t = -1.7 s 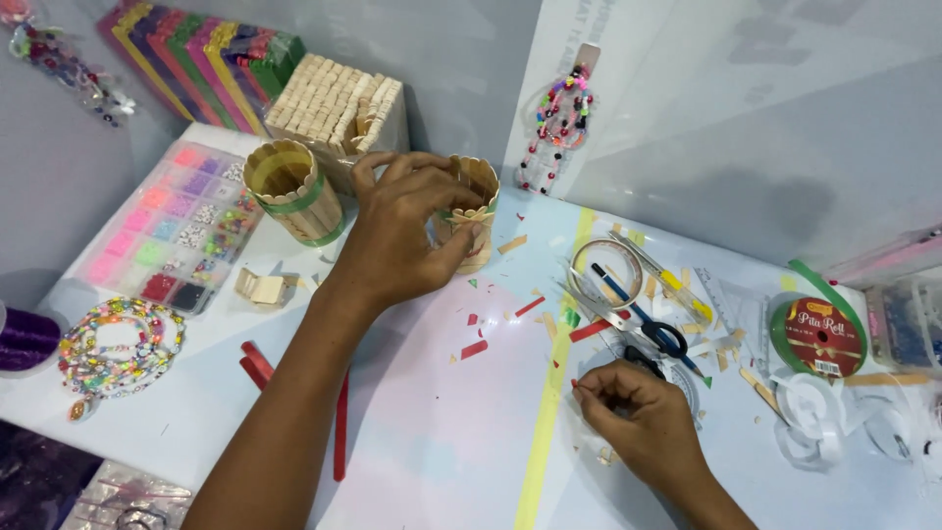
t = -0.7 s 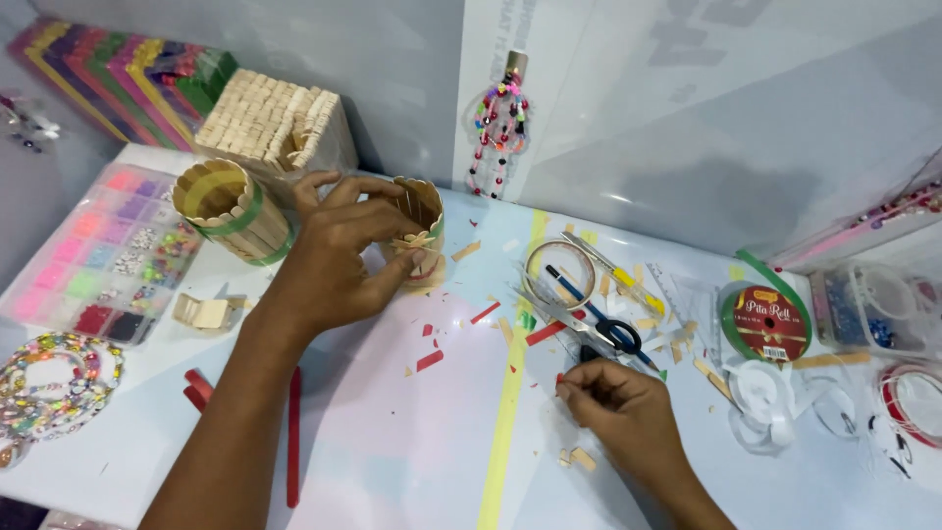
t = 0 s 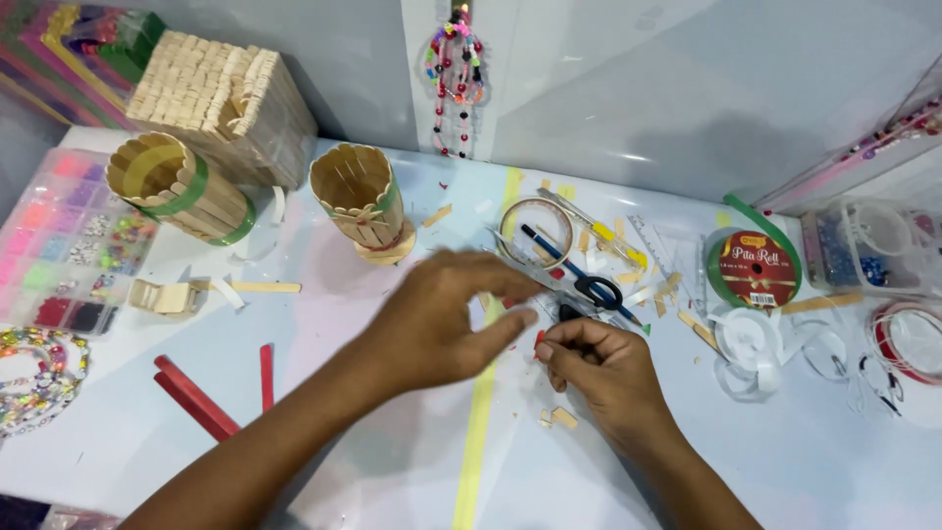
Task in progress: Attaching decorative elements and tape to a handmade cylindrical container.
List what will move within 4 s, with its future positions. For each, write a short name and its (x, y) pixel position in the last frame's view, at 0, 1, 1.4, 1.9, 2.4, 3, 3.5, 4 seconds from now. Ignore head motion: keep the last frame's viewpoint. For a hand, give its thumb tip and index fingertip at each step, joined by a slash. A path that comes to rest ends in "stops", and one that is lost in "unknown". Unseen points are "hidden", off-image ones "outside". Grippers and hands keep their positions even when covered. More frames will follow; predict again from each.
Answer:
small red stick sliver: (540, 337) (533, 332) (529, 322) (482, 265) (483, 268) (504, 281) (487, 336) (465, 348)
left hand: (532, 314)/(539, 298) (524, 332)/(533, 319) (526, 339)/(530, 296) (484, 279)/(467, 223) (477, 282)/(470, 224) (496, 296)/(492, 232) (478, 349)/(484, 297) (453, 363)/(468, 340)
right hand: (537, 350)/(540, 345) (542, 347)/(542, 332) (547, 341)/(548, 318) (572, 426)/(571, 424) (504, 341)/(490, 343) (529, 299)/(520, 281) (501, 349)/(491, 342) (493, 371)/(483, 364)

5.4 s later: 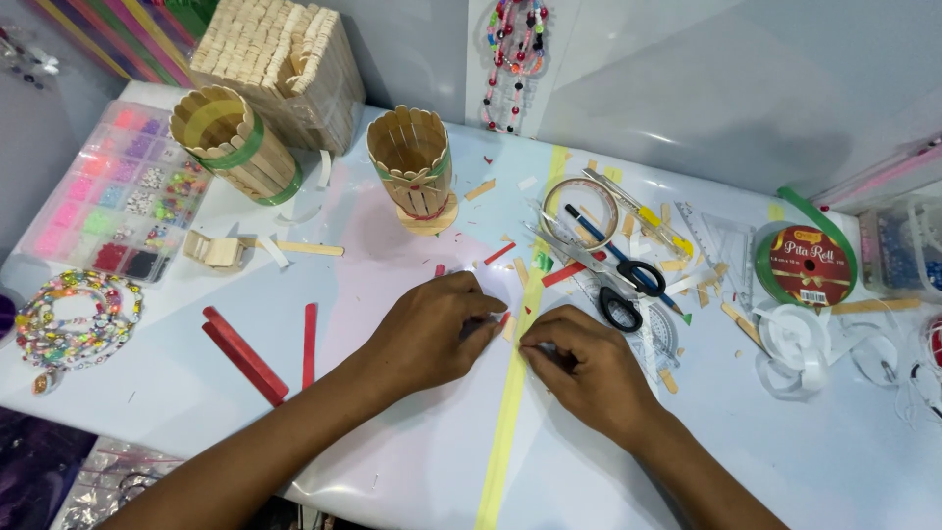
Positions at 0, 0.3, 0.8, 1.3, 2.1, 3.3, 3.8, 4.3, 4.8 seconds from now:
right hand: (526, 353)/(519, 346) (539, 338)/(522, 331) (521, 338)/(516, 325) (524, 333)/(512, 328) (525, 334)/(516, 329) (530, 323)/(522, 311) (515, 334)/(506, 314) stops

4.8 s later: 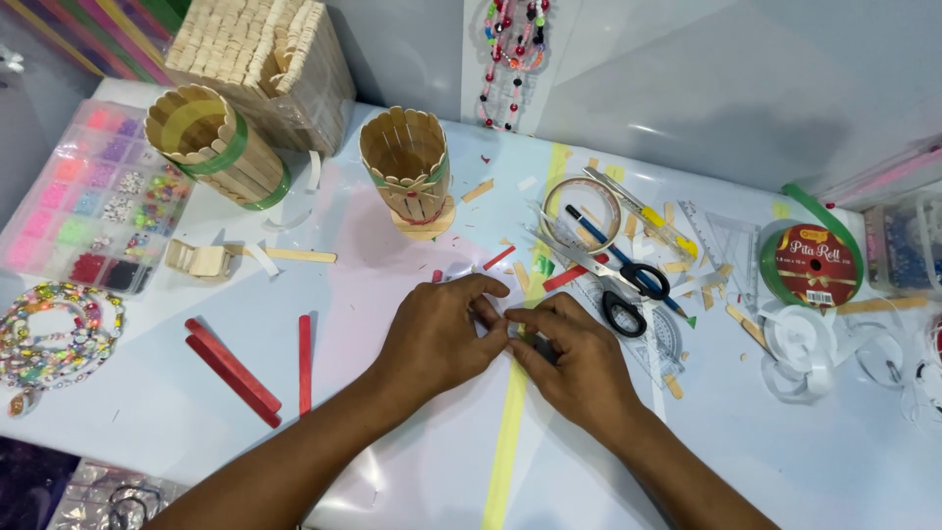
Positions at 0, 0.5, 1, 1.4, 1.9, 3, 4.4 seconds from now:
small red stick sliver: (503, 322) (503, 327) (513, 332) (509, 330) (507, 332) (506, 325) (524, 325)
left hand: (495, 325)/(500, 298) (486, 327)/(509, 298) (486, 329)/(512, 293) (490, 327)/(512, 287) (489, 328)/(521, 299) (511, 337)/(518, 303) (512, 327)/(520, 278)
right hand: (513, 342)/(508, 317) (503, 344)/(506, 315) (528, 344)/(514, 325) (523, 344)/(508, 323) (517, 344)/(513, 324) (536, 355)/(537, 346) (537, 341)/(532, 315)

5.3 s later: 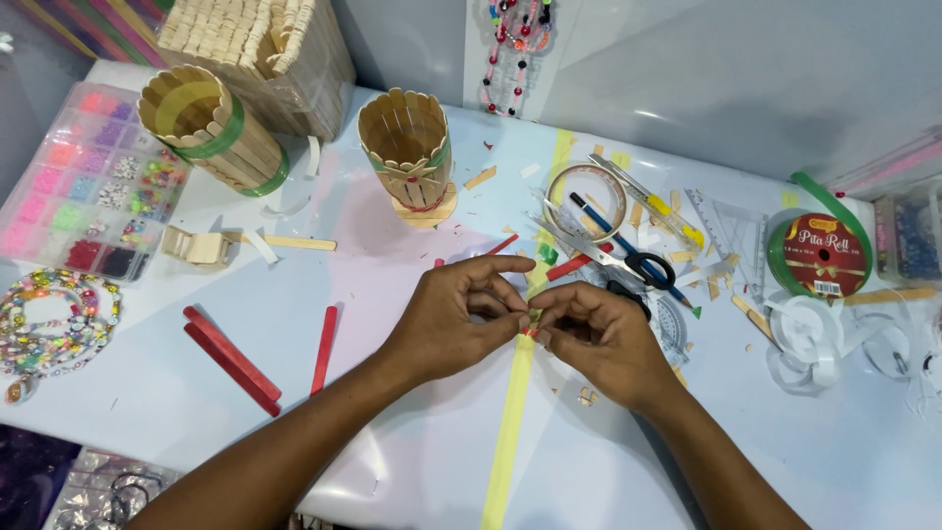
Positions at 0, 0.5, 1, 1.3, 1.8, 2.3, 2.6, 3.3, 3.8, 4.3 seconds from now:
small red stick sliver: (530, 328) (529, 328) (528, 329) (528, 313) (526, 312) stops
left hand: (518, 323)/(533, 268) (520, 321)/(536, 271) (520, 323)/(536, 271) (522, 327)/(538, 269) (518, 326)/(507, 223) (520, 326)/(501, 213) (520, 323)/(501, 213) (518, 322)/(500, 215) (517, 323)/(500, 212) (514, 327)/(499, 206)
right hand: (539, 341)/(531, 308) (540, 340)/(529, 303) (541, 338)/(530, 303) (542, 335)/(534, 301) (546, 320)/(538, 292) (540, 326)/(531, 308) stops

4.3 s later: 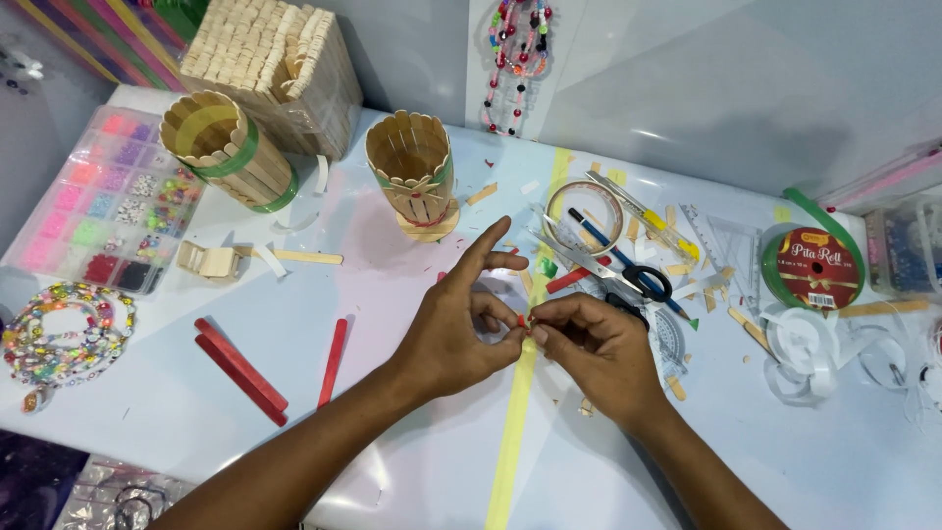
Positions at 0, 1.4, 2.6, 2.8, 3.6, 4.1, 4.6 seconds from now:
left hand: (515, 338)/(500, 221) (515, 342)/(515, 220) (510, 320)/(470, 201) (511, 323)/(471, 202) (514, 321)/(479, 209) (516, 323)/(506, 234) (516, 325)/(515, 246)
right hand: (538, 334)/(533, 315) (538, 339)/(531, 324) (542, 325)/(533, 317) (539, 326)/(533, 315) (540, 326)/(537, 331) (552, 335)/(560, 329) (548, 339)/(543, 326)

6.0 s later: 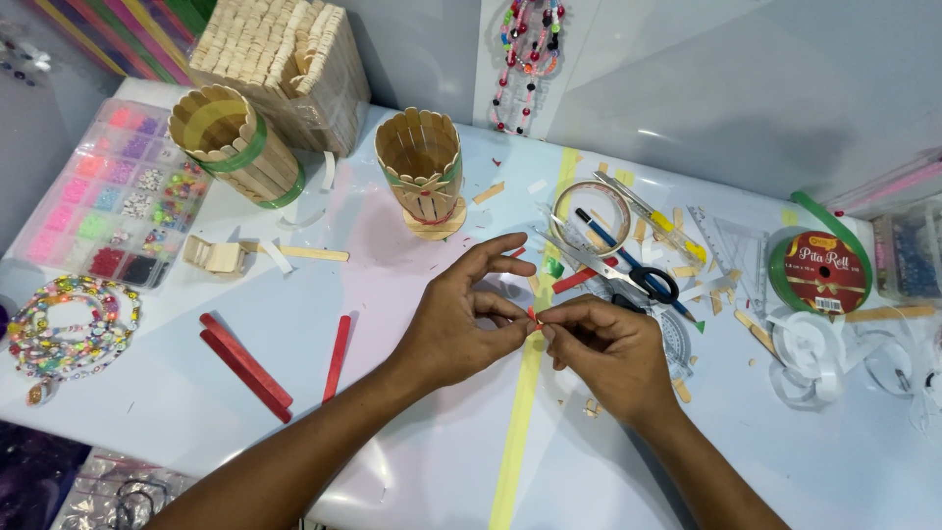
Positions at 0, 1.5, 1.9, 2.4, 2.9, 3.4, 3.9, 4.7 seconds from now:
left hand: (524, 329)/(521, 240) (526, 331)/(541, 294) (526, 331)/(539, 290) (529, 320)/(534, 296) (525, 321)/(534, 300) (525, 322)/(534, 303) (525, 321)/(535, 303) (525, 327)/(538, 281)

